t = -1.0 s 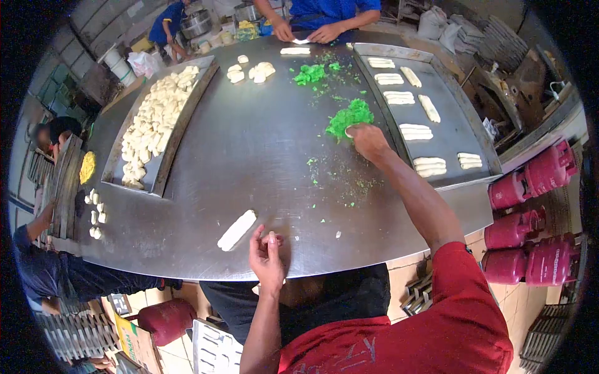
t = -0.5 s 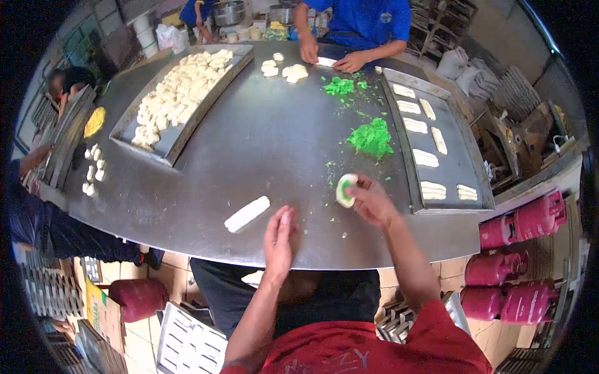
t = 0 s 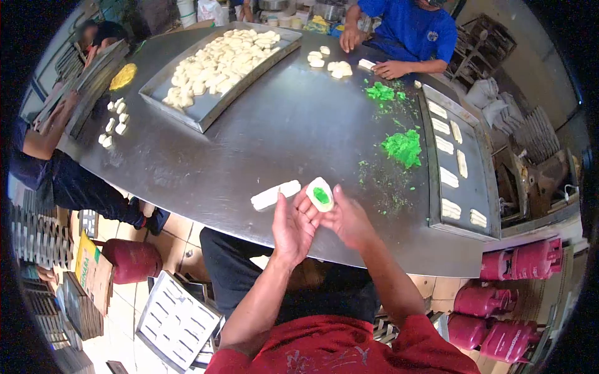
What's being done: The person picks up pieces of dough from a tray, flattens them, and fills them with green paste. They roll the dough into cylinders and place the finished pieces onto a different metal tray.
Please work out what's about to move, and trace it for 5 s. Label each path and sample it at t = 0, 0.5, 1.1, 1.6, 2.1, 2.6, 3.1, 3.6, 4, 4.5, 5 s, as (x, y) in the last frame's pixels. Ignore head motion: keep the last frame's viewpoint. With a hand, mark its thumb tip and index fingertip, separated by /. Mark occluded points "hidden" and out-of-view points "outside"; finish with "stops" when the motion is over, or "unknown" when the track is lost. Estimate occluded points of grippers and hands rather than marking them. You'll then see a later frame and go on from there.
dough piece with green filling: (320, 194) (328, 199) (328, 218) (307, 230) (302, 234) (304, 232) (303, 231) (299, 232) (298, 229) (296, 226) (270, 181)
left hand: (278, 193)/(316, 186) (326, 202)/(319, 186) (328, 215)/(326, 206) (304, 222)/(300, 217) (288, 232)/(268, 225) (297, 237)/(270, 220) (299, 238)/(273, 223) (287, 225)/(267, 221) (289, 229)/(268, 216) (283, 231)/(268, 218) (253, 193)/(251, 186)
right hand: (330, 193)/(328, 187) (341, 209)/(337, 190) (333, 210)/(333, 201) (306, 227)/(304, 205) (314, 222)/(331, 191) (322, 229)/(329, 192) (320, 229)/(330, 194) (300, 229)/(317, 189) (307, 220)/(321, 187) (316, 211)/(321, 198) (295, 179)/(291, 173)

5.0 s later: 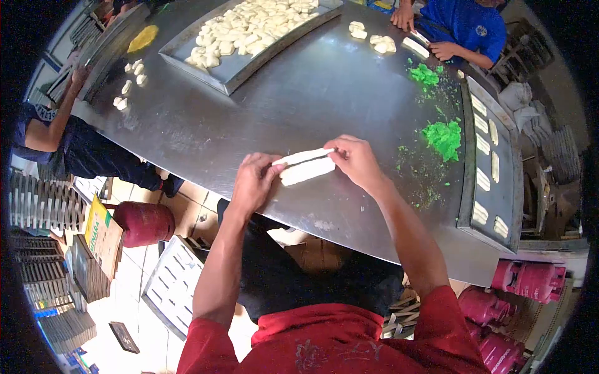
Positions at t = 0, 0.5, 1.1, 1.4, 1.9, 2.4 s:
dough piece with green filling: (303, 156) (303, 159) (309, 167) (309, 166) (302, 163) (317, 157)
bundle of joined dough rolls: (307, 171) (307, 171) (310, 174) (310, 173) (305, 170) (321, 164)
left hand: (282, 168)/(280, 159) (283, 171)/(280, 160) (315, 188)/(304, 161) (309, 189)/(301, 159) (277, 164)/(265, 153) (268, 148)/(301, 154)
right hand: (331, 157)/(327, 150) (336, 154)/(329, 150) (327, 175)/(320, 161) (330, 175)/(322, 158) (319, 157)/(316, 150) (345, 147)/(337, 138)

